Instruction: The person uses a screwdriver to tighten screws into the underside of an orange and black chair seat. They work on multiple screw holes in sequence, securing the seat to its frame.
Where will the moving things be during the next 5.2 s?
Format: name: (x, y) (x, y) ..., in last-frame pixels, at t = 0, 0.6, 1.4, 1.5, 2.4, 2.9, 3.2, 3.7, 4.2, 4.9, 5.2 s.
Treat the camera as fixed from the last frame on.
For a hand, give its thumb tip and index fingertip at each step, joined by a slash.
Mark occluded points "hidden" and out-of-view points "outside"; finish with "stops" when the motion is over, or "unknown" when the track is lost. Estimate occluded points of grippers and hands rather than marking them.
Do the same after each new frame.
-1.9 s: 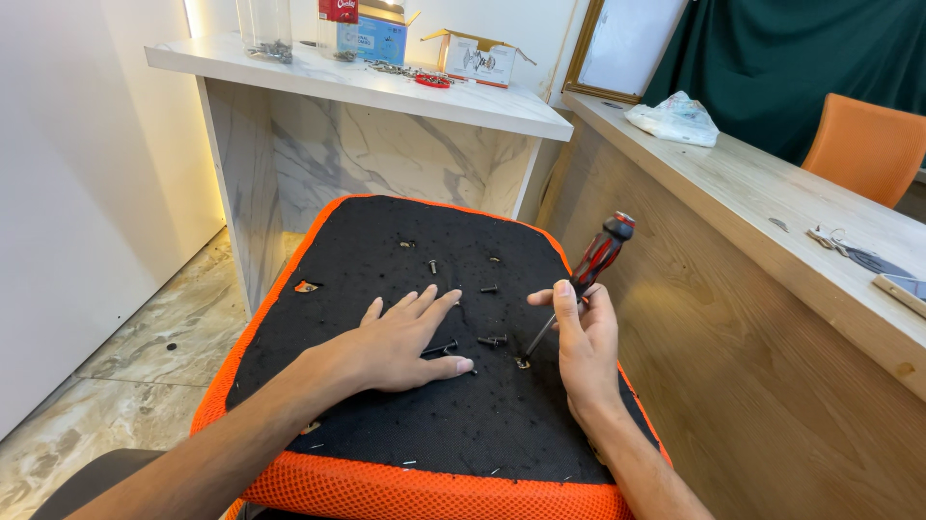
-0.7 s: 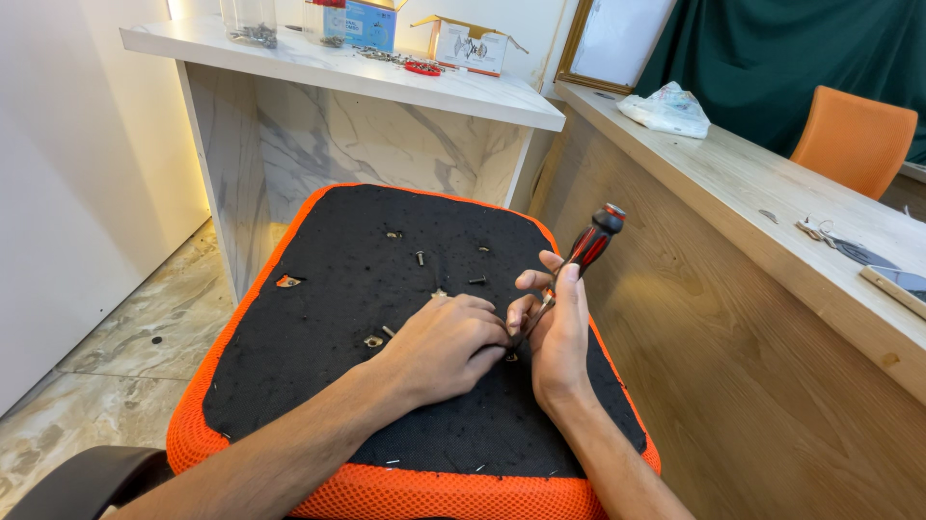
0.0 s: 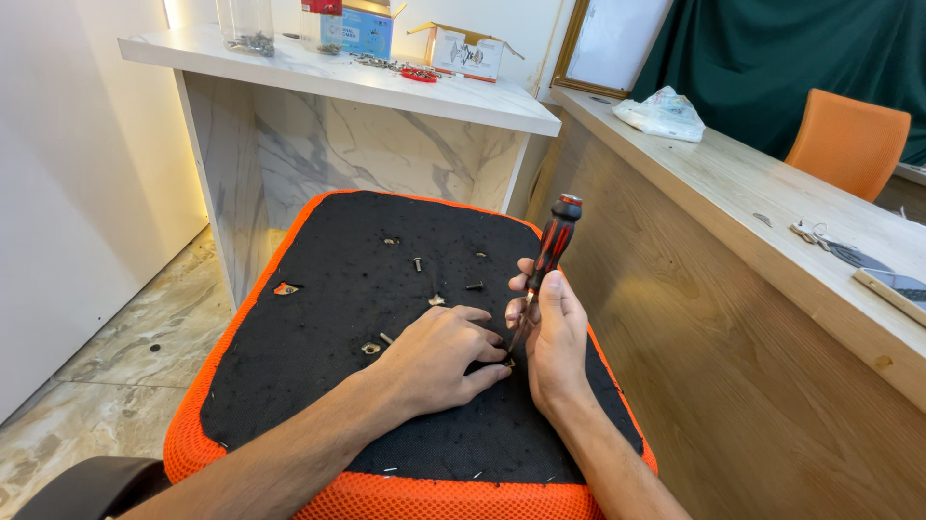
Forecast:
red and black screwdriver: (541, 272) (562, 279) (541, 271) (541, 275) (552, 268) (543, 269) (558, 269) (562, 271) (563, 274) (545, 269) (550, 273)
right hand: (556, 271)/(524, 262) (539, 276)/(533, 279) (555, 273)/(522, 268) (527, 273)/(527, 278) (576, 261)/(534, 257) (558, 267)/(525, 260) (562, 271)/(533, 267) (561, 273)/(537, 267) (563, 273)/(542, 267) (553, 270)/(524, 264) (571, 271)/(529, 263)

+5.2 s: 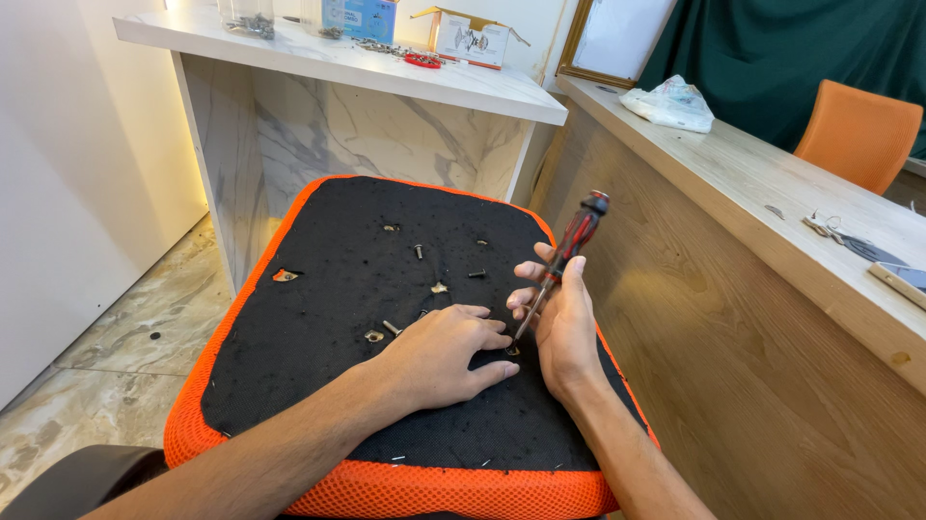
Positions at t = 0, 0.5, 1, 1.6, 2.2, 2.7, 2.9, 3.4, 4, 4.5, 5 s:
red and black screwdriver: (560, 263) (555, 259) (557, 260) (559, 262) (578, 272) (582, 275) (569, 270) (566, 266) (567, 260) stops
right hand: (581, 261)/(538, 253) (579, 261)/(539, 252) (576, 261)/(535, 256) (565, 260)/(544, 261) (562, 257)/(549, 265) (566, 262)/(553, 269) (592, 262)/(546, 256) (580, 267)/(545, 256) (579, 268)/(543, 261) (585, 263)/(540, 256) (574, 265)/(541, 261)

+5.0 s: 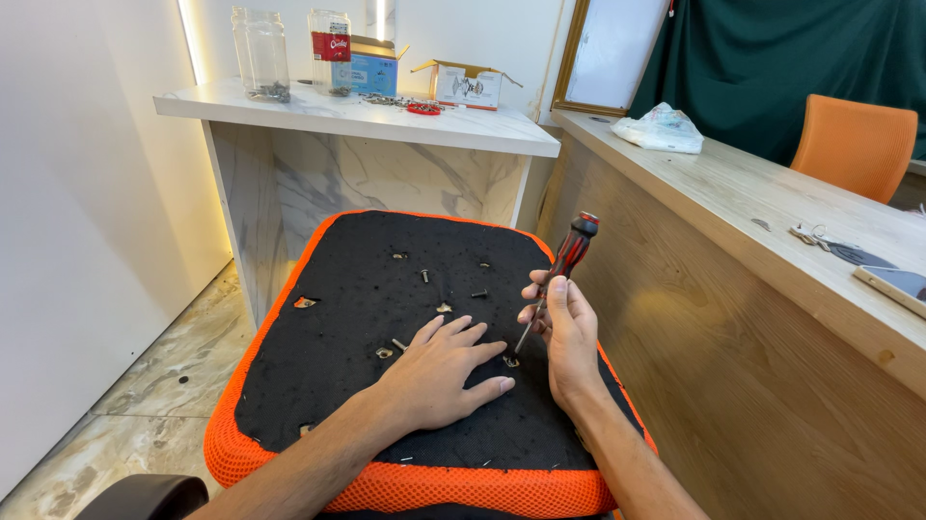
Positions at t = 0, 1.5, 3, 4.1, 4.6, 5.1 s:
right hand: (562, 279)/(533, 278) (550, 280)/(535, 280) (563, 278)/(538, 272) (549, 278)/(536, 277) (570, 278)/(552, 265) (561, 276)/(533, 268)

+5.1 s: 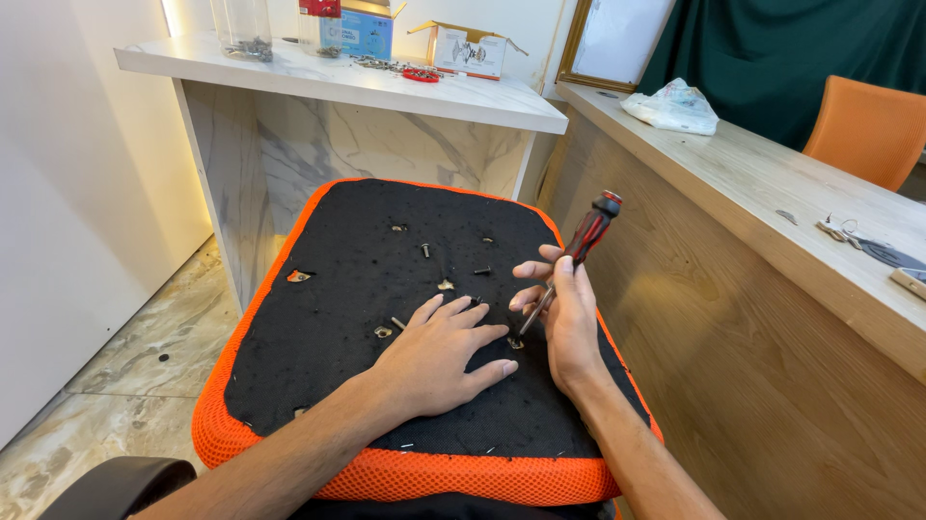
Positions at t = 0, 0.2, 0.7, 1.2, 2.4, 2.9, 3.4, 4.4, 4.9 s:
right hand: (571, 260)/(541, 252) (580, 259)/(542, 249) (589, 258)/(548, 258) (587, 259)/(547, 251) (574, 256)/(549, 258) (585, 258)/(555, 256) (593, 262)/(552, 258) (586, 263)/(549, 253) (583, 264)/(546, 255)

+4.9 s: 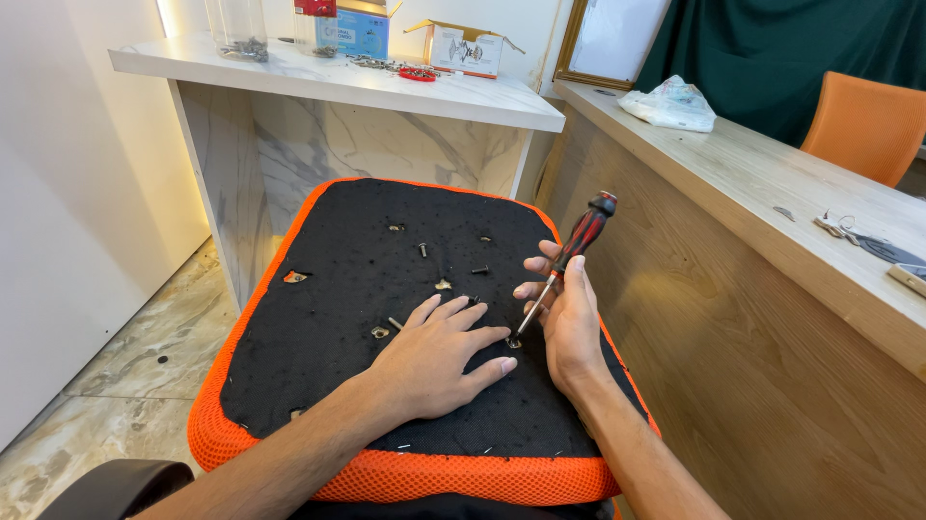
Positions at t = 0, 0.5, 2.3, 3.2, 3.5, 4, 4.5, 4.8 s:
red and black screwdriver: (567, 257) (575, 259) (563, 254) (584, 268) (562, 253) (558, 253) (555, 251) (577, 255)

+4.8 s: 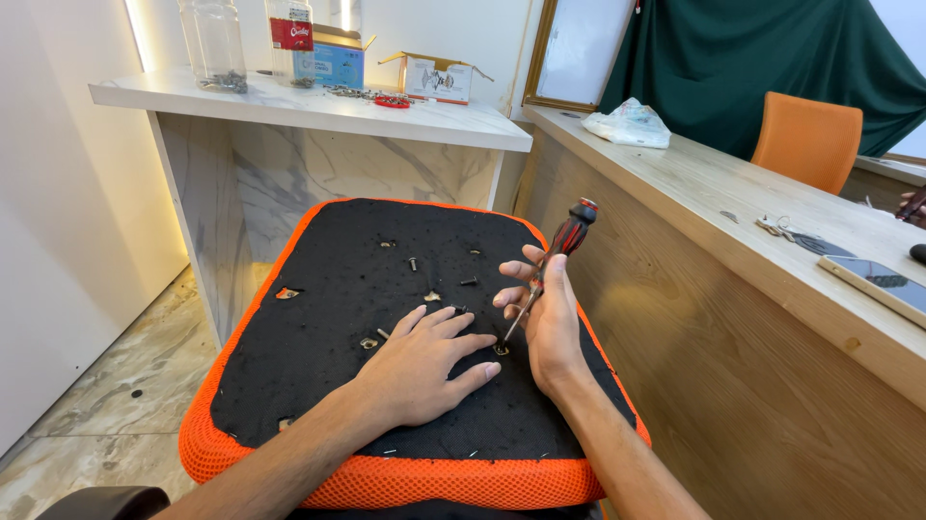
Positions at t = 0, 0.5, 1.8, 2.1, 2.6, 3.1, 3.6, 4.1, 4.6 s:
left hand: (491, 371)/(485, 342) (492, 373)/(484, 344) (473, 320)/(451, 339) (464, 324)/(474, 329) (499, 366)/(481, 337) (495, 375)/(480, 337) stops
right hand: (559, 261)/(524, 254) (568, 264)/(527, 257) (552, 265)/(521, 250) (553, 263)/(531, 256) (547, 262)/(525, 258) (539, 267)/(523, 257) (555, 263)/(530, 253) stops

